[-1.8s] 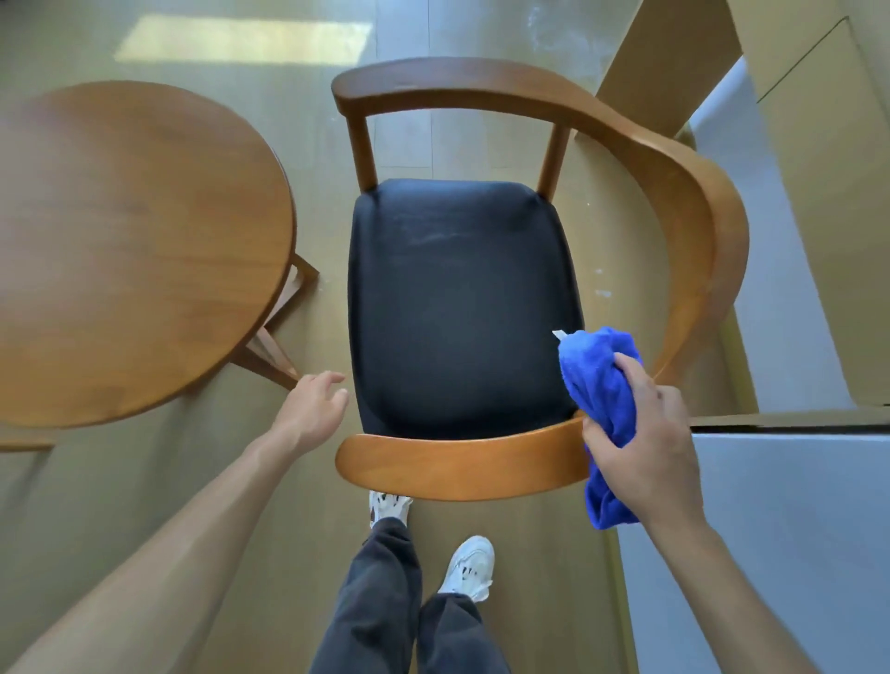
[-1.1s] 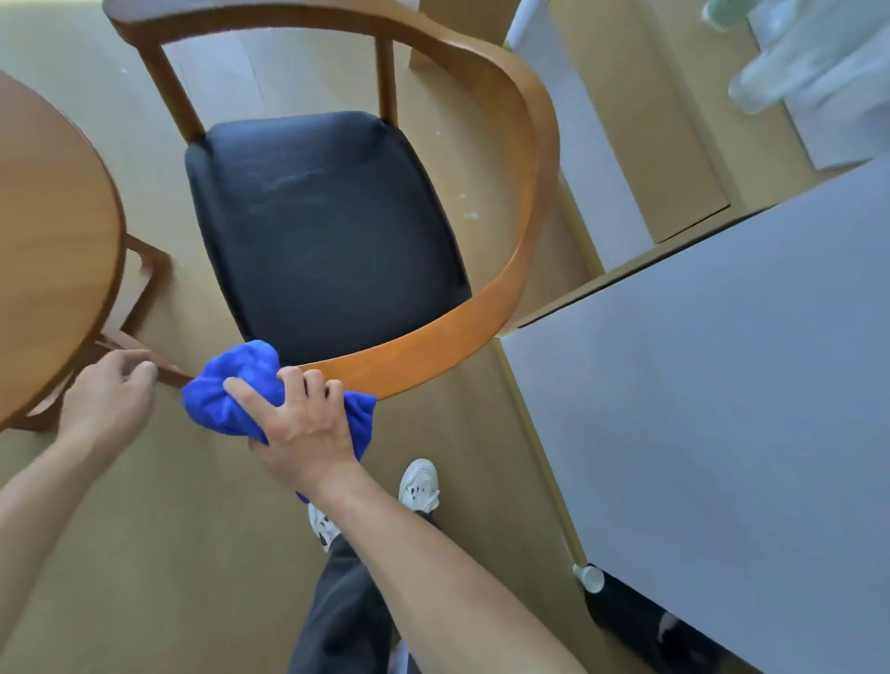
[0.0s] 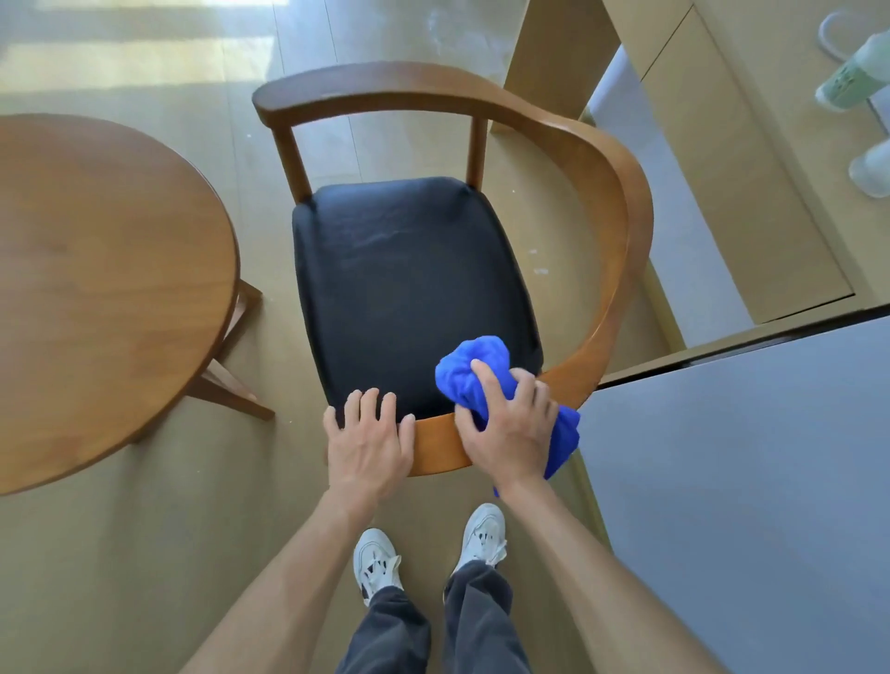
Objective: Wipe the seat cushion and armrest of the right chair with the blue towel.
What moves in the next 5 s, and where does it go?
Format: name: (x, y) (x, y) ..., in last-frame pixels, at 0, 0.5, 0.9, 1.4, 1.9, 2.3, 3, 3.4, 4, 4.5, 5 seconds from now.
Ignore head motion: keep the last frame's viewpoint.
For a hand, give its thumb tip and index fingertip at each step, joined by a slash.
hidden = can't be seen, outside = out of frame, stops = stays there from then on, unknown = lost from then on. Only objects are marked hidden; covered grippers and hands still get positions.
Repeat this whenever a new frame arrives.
blue towel: (501, 402) (561, 357) (629, 235) (606, 146) (610, 151) (577, 136) (554, 118) (432, 80) (378, 80) (389, 80) (285, 99)
left hand: (404, 414)/(386, 409) (489, 391)/(454, 386) (592, 341)/(554, 340) (608, 321)/(579, 312) (651, 275)/(632, 237) (630, 234)/(626, 226) (606, 111)/(573, 109) (464, 73)/(441, 57) (412, 64)/(385, 61) (422, 74)/(395, 60) (305, 73)/(275, 77)
right hand: (464, 403)/(478, 369) (546, 363)/(539, 330) (614, 240)/(618, 203) (588, 129)/(604, 92) (598, 151)/(613, 102) (561, 135)/(566, 92) (578, 176)/(601, 132) (561, 149)/(563, 101) (522, 120)/(522, 77) (519, 124)/(524, 100) (516, 123)/(521, 100)

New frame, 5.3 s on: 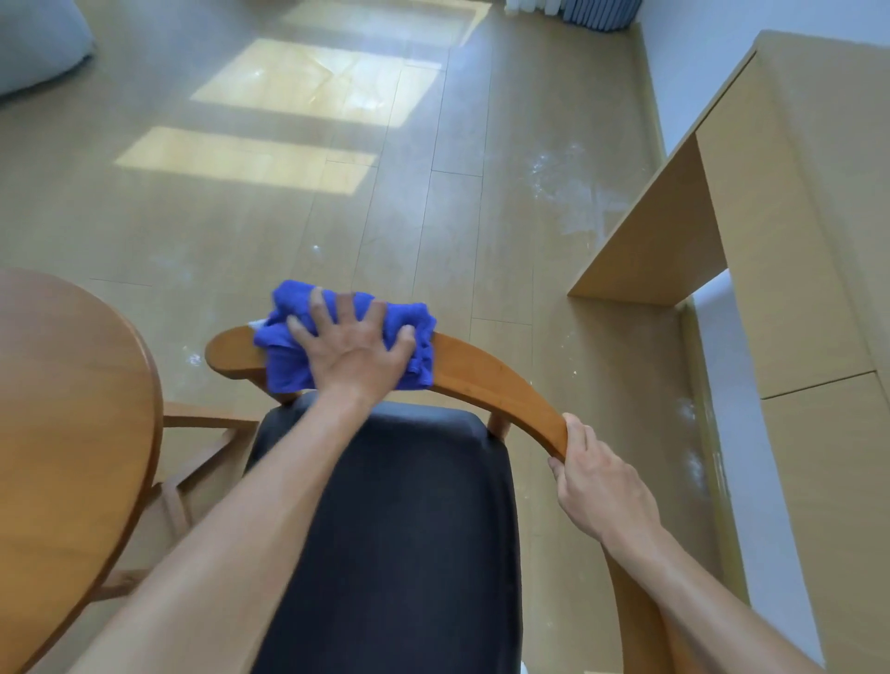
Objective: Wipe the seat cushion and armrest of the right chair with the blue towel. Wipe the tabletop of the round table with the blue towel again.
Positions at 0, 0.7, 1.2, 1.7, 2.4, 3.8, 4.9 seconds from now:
blue towel: (348, 341) (544, 421) (576, 458) (664, 566) outside outside outside
left hand: (402, 329)/(375, 316) (557, 378)/(576, 351) (527, 403)/(545, 374) (574, 464)/(570, 427) (659, 628)/(662, 549) outside outside
right hand: (544, 448)/(565, 406) (554, 367)/(556, 327) (561, 435)/(552, 396) (662, 533)/(641, 491) outside outside outside

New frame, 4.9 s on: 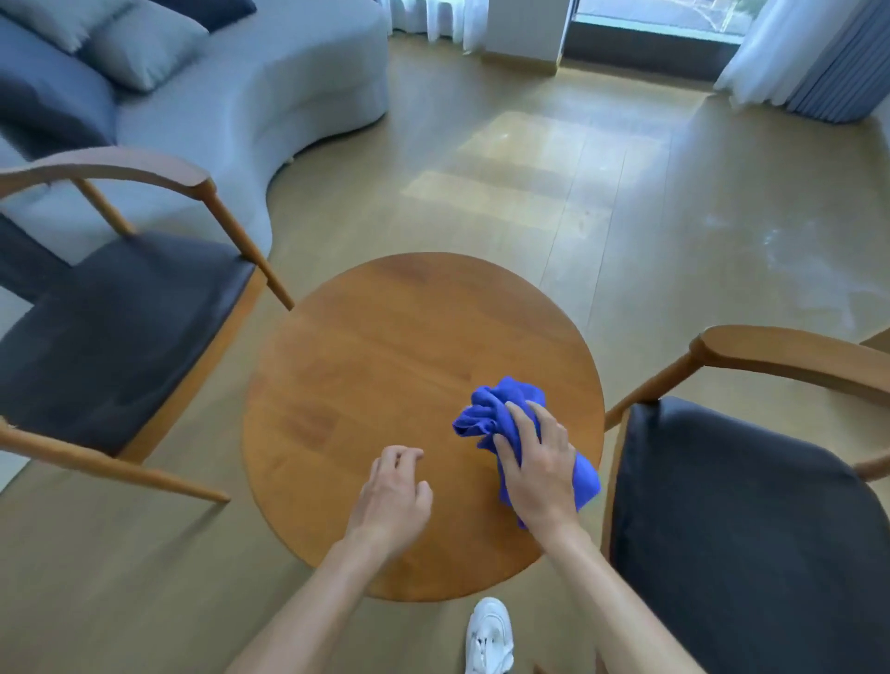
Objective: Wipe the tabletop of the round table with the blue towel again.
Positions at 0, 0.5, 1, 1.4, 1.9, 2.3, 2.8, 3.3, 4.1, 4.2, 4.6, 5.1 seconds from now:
blue towel: (523, 447) (488, 441) (457, 394) (424, 282) (420, 264) (396, 389) (396, 360) (395, 381) (467, 301) (455, 290) (368, 299) (515, 347)
left hand: (420, 473)/(421, 443) (441, 397)/(439, 378) (445, 370)/(451, 367) (388, 286)/(390, 269) (369, 276)/(378, 262) (345, 417)/(333, 397) (353, 328)/(358, 314) (308, 355)/(313, 334) (338, 363)/(328, 339) (339, 366)/(328, 337) (336, 367)/(327, 338) (334, 360)/(321, 329)
right hand: (497, 443)/(506, 417) (509, 415)/(524, 402) (482, 390)/(480, 358) (456, 282)/(448, 267) (468, 308)/(458, 281) (439, 428)/(431, 420) (444, 375)/(436, 355) (381, 414)/(385, 382) (441, 299)/(466, 272) (427, 283)/(456, 260) (344, 305)/(354, 276) (489, 346)/(514, 324)

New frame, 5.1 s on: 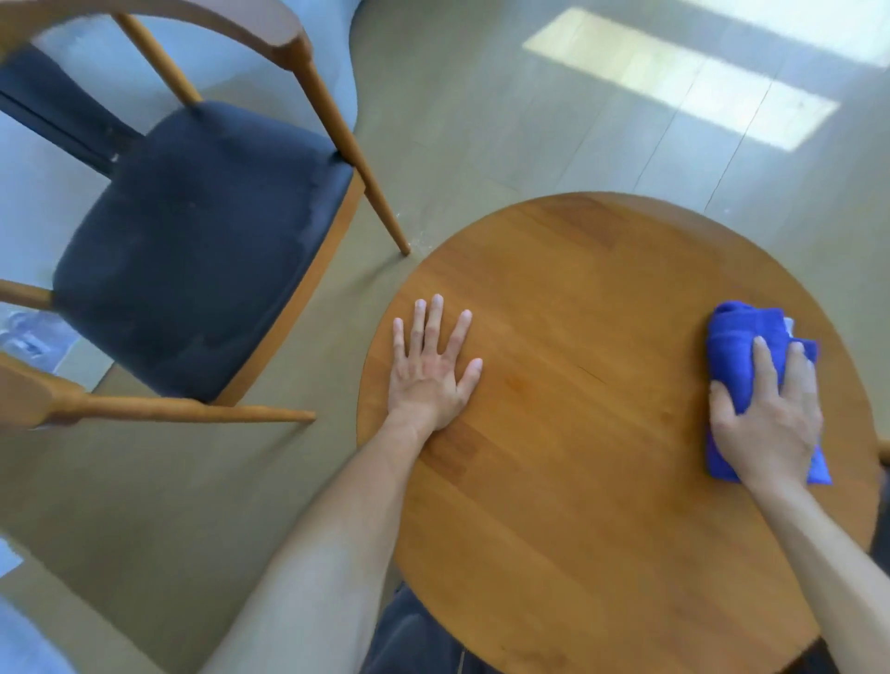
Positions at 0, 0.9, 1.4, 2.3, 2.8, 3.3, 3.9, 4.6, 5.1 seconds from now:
blue towel: (763, 395) (521, 315) (808, 446) (522, 493) (781, 607) (492, 521) (559, 578) (700, 508) (411, 381)
left hand: (474, 356)/(458, 307) (460, 357)/(455, 313) (467, 358)/(460, 312) (450, 384)/(452, 343) (457, 424)/(451, 380) (429, 399)/(452, 377) (445, 416)/(446, 382) (449, 451)/(447, 409) (331, 357)/(334, 344)
right hand: (720, 385)/(761, 350) (489, 324)/(505, 281) (765, 434)/(814, 399) (499, 526)/(503, 465) (737, 580)/(797, 559) (443, 507)/(497, 473) (538, 613)/(545, 554) (662, 469)/(733, 469) (388, 409)/(387, 365)

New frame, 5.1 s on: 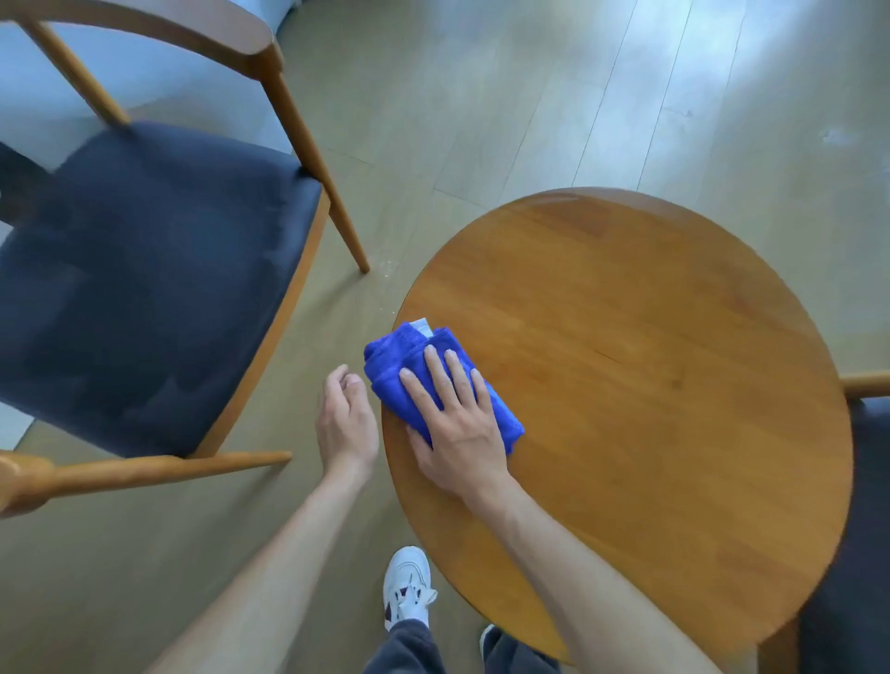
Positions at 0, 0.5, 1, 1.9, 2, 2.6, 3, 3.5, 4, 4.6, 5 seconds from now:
blue towel: (438, 389) (500, 260) (667, 226) (814, 433) (794, 457) (457, 316) (514, 375) (827, 448) (621, 425) (467, 420) (659, 470)
left hand: (349, 376)/(345, 363) (471, 348)/(436, 311) (537, 341)/(489, 297) (523, 356)/(490, 305) (520, 371)/(491, 318) (432, 422)/(428, 403) (445, 395)/(442, 390) (508, 395)/(500, 366) (445, 397)/(446, 363) (414, 417)/(409, 394) (506, 451)/(492, 410)
right hand: (418, 422)/(410, 376) (495, 283)/(475, 242) (647, 232)/(653, 188) (784, 421)/(828, 398) (763, 443)/(811, 424) (428, 334)/(437, 290) (515, 413)/(493, 367) (795, 439)/(822, 411) (571, 412)/(617, 387) (444, 449)/(454, 396) (629, 494)/(650, 441)

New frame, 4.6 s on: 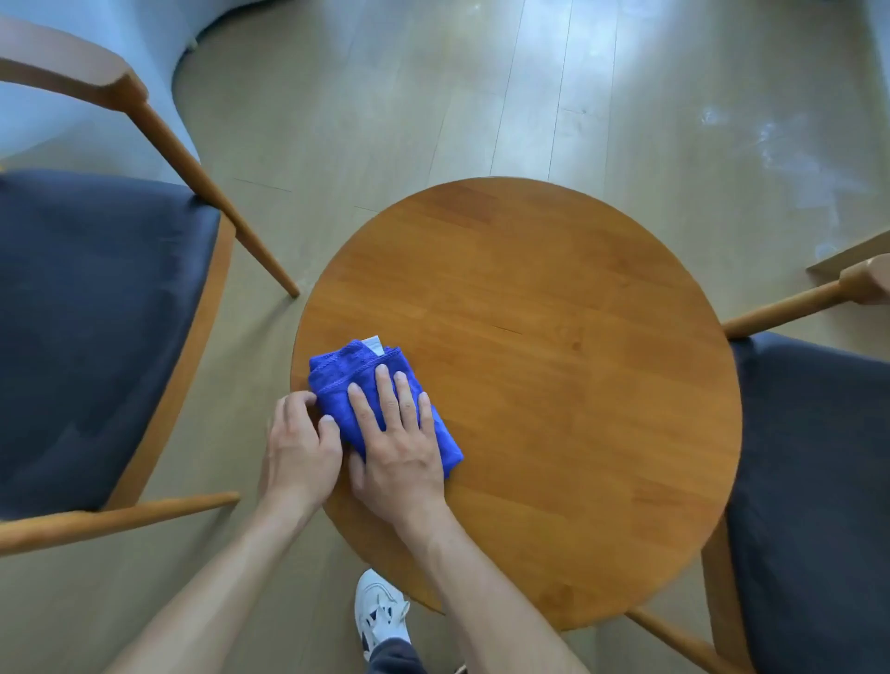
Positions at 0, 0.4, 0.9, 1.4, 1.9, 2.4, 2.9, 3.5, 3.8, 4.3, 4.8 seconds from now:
blue towel: (378, 411) (568, 426) (700, 462) (515, 435) (452, 413) (678, 460) (502, 448) (410, 478) (600, 500) (649, 497) (421, 485)
left hand: (321, 417)/(315, 396) (421, 435)/(404, 398) (423, 443)/(405, 397) (353, 471)/(336, 392) (395, 473)/(377, 385) (425, 471)/(404, 382) (414, 453)/(399, 383) (394, 382)/(385, 338) (417, 404)/(392, 342) (414, 402)/(392, 343) (394, 404)/(389, 345)
right hand: (359, 444)/(361, 390) (545, 455)/(555, 401) (660, 455)/(694, 423) (467, 429)/(510, 397) (437, 444)/(436, 391) (654, 464)/(675, 427) (459, 457)/(494, 412) (399, 527)/(388, 460) (585, 528)/(581, 471) (619, 498)/(652, 464) (385, 510)/(412, 451)

